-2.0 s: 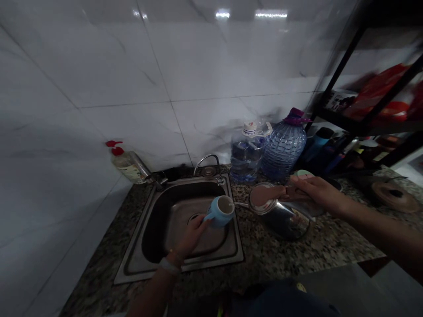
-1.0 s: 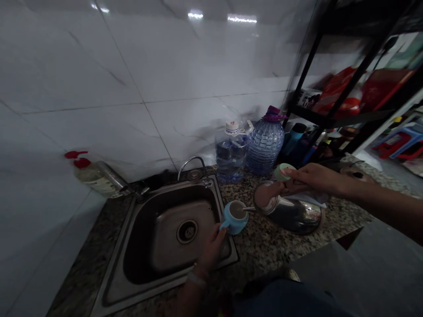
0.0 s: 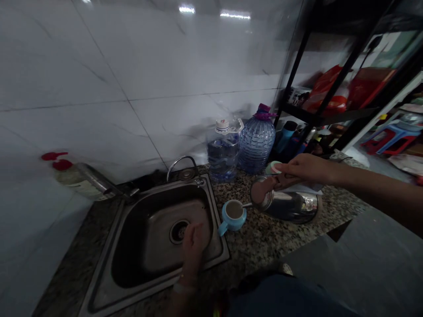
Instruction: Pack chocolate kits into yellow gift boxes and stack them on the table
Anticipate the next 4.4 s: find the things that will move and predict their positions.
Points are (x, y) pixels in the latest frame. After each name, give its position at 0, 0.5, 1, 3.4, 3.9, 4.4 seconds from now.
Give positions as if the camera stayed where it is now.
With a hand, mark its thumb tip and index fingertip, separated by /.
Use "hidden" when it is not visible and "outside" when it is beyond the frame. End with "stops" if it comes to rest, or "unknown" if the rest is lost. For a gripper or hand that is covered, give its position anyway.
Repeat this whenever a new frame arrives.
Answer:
steel kettle with pink lid: (287, 200) (286, 199) (290, 196) hidden hidden (303, 302)
left hand: (198, 227)/(202, 226) (189, 229)/(197, 228) (191, 227)/(199, 226) unknown
right hand: (273, 170)/(299, 178) (271, 163)/(300, 174) (275, 159)/(302, 171) unknown

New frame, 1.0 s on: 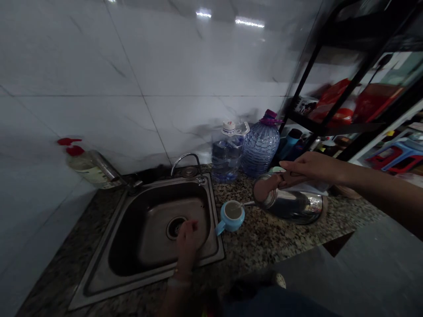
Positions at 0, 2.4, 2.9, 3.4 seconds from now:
steel kettle with pink lid: (290, 200) hidden hidden (294, 305)

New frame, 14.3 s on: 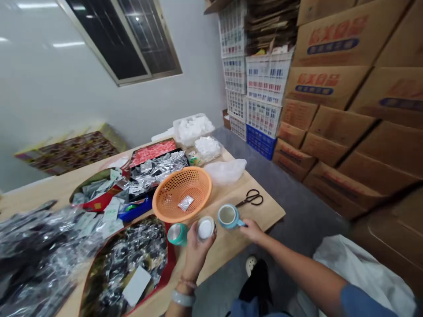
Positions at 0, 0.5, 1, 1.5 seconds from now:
light blue mug: (228, 217) (220, 205) (223, 200) (222, 199)
small round white lid: (206, 228) (217, 204) (237, 215) (231, 222)
left hand: (213, 235)/(198, 223) (226, 203)/(210, 206) (242, 209)/(229, 220) (237, 216)/(229, 228)
right hand: (240, 230)/(241, 232) (232, 211)/(232, 213) (233, 197)/(234, 197) (252, 201)/(246, 200)

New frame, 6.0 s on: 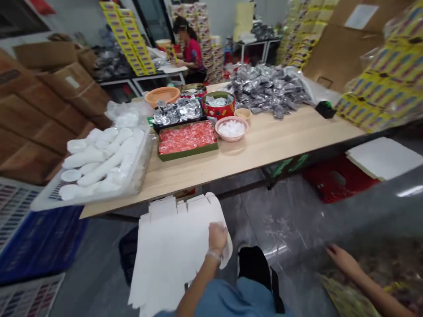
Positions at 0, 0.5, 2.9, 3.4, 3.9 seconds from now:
yellow and white gift box blank: (182, 247) (188, 231) (283, 133) (293, 136) (293, 140)
right hand: (313, 231)/(311, 235) (238, 211)/(237, 215) (280, 113)/(274, 120) unknown

